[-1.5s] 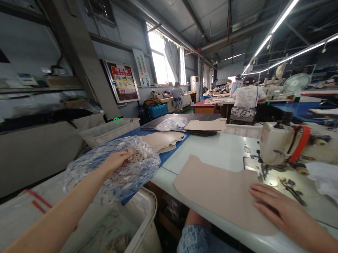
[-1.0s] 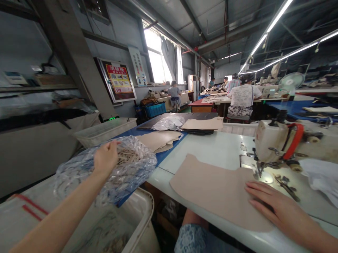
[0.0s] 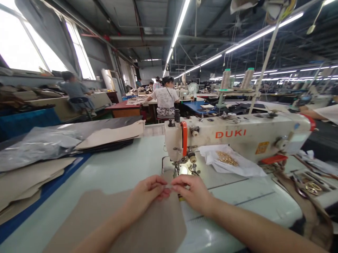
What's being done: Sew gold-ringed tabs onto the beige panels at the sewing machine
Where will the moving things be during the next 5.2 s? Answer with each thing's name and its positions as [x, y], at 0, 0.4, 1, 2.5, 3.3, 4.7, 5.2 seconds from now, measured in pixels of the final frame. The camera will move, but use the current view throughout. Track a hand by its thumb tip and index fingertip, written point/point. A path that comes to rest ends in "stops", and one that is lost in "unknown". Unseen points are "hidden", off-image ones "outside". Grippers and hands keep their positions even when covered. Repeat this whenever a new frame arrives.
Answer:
small gold ring: hidden hidden hidden [177, 183] [175, 182] [168, 188] [166, 191]
left hand: [169, 185]/[167, 186] [171, 187]/[169, 189] [171, 187]/[170, 189] [168, 185]/[170, 187] [168, 184]/[169, 187] [167, 191]/[166, 187] [164, 193]/[163, 193]
right hand: [173, 188]/[170, 187] [179, 184]/[174, 185] [219, 155]/[218, 156] [181, 186]/[176, 184] [176, 182]/[174, 182] [165, 188]/[171, 187] [164, 195]/[170, 191]

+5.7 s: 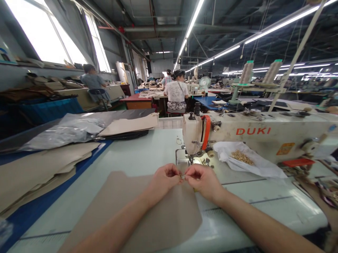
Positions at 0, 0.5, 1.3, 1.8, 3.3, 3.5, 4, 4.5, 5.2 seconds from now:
small beige tab: [182, 176] [183, 177] [184, 176] [185, 176] [187, 172] [189, 172] [190, 176] stops
left hand: [181, 180]/[178, 178] [183, 179]/[180, 176] [184, 177]/[184, 179] [184, 177]/[184, 181] [184, 175]/[186, 181] [184, 175]/[186, 181] stops
right hand: [187, 178]/[188, 181] [190, 178]/[190, 182] [186, 177]/[186, 177] [189, 177]/[187, 180] [190, 175]/[189, 178] [195, 175]/[192, 178] [193, 192]/[194, 190] [190, 195]/[189, 195] [190, 195]/[188, 195]

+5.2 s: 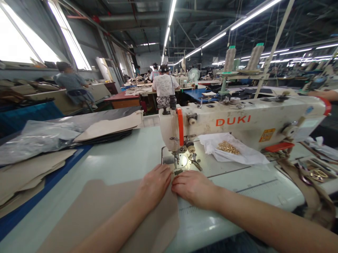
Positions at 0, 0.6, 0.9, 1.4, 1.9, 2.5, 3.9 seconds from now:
beige fabric panel: [117, 218] [117, 218] [116, 220] [125, 207] [130, 199] stops
small beige tab: [173, 174] [172, 174] [173, 174] [176, 166] [177, 162] stops
left hand: [171, 174]/[171, 178] [171, 175]/[172, 179] [170, 177]/[174, 178] [176, 169]/[179, 171] [177, 164]/[179, 167] stops
right hand: [175, 194]/[174, 193] [174, 188]/[174, 188] [175, 186]/[175, 186] [180, 179]/[180, 178] [181, 173]/[180, 172] stops

